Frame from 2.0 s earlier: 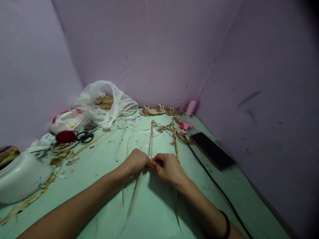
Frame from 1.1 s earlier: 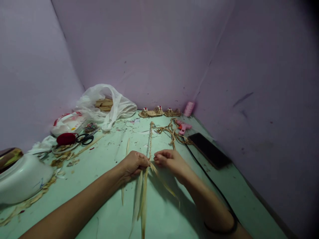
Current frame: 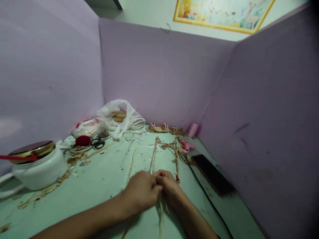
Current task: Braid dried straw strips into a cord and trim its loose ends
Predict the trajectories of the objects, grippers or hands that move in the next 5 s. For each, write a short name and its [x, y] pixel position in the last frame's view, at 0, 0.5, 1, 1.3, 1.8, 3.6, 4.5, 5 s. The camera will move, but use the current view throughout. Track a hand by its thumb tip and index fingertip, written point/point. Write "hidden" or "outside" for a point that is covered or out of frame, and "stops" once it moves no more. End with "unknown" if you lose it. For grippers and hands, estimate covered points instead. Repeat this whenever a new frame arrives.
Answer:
left hand: [156, 183]/[154, 190] [152, 181]/[151, 183] [152, 182]/[149, 183] [155, 182]/[152, 183] [154, 178]/[151, 179] [155, 179]/[153, 182] [152, 179]/[152, 180] [146, 182]/[146, 187]
right hand: [155, 180]/[155, 181] [150, 175]/[153, 179] [155, 177]/[155, 181] [158, 180]/[158, 184] [155, 177]/[156, 184] [151, 178]/[154, 180] [156, 174]/[157, 178] [154, 181]/[155, 183]

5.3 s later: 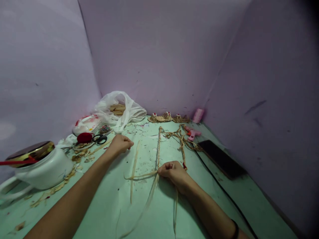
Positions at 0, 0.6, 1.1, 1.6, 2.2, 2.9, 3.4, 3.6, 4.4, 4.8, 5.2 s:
dried straw strip: [134, 169] [129, 187] [135, 186] [131, 202] [153, 199] [165, 202] [180, 194] [180, 195] [176, 207] [185, 206] [181, 209]
left hand: [134, 145]/[132, 148] [145, 173]/[144, 173] [154, 172]/[146, 177] [154, 175]/[151, 178] [158, 173]/[155, 161] [162, 174]/[157, 175] [154, 163]/[156, 171] [157, 163]/[155, 171] [161, 175]/[155, 174] [159, 169]/[157, 176] [160, 171]/[157, 175]

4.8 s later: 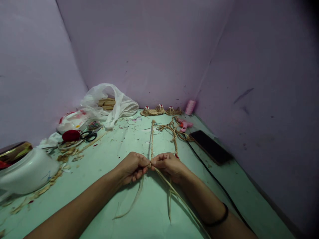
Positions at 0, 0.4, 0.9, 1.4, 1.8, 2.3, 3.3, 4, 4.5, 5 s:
left hand: [151, 163]/[150, 169] [153, 164]/[150, 168] [154, 167]/[148, 168] [149, 166]/[148, 168] [150, 167]/[145, 168] [148, 167]/[149, 169] [148, 173]/[147, 180] [146, 169]/[144, 172] [148, 168]/[145, 170] [147, 167]/[148, 170]
right hand: [151, 165]/[153, 167] [151, 162]/[152, 167] [154, 166]/[154, 165] [152, 166]/[152, 166] [154, 169]/[154, 172] [151, 176]/[150, 180] [150, 167]/[149, 168] [149, 168]/[149, 168] [153, 173]/[150, 176] [150, 164]/[150, 167]

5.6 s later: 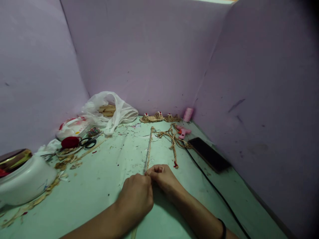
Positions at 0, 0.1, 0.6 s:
left hand: [150, 187]/[149, 195] [149, 188]/[149, 196] [151, 178]/[147, 184]

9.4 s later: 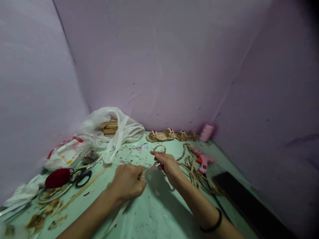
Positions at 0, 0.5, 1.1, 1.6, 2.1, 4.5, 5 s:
braided straw cord: [158, 157] [142, 164] [143, 167] [160, 155] stops
left hand: [139, 179]/[137, 183] [137, 159]/[135, 165] [136, 159]/[136, 164] [156, 162]/[156, 164] [157, 159]/[156, 158] stops
right hand: [155, 154]/[152, 155] [138, 168]/[144, 164] [145, 171]/[147, 173] [165, 152]/[164, 148] [165, 150]/[163, 151] [161, 161]/[161, 160] [161, 159]/[162, 161]

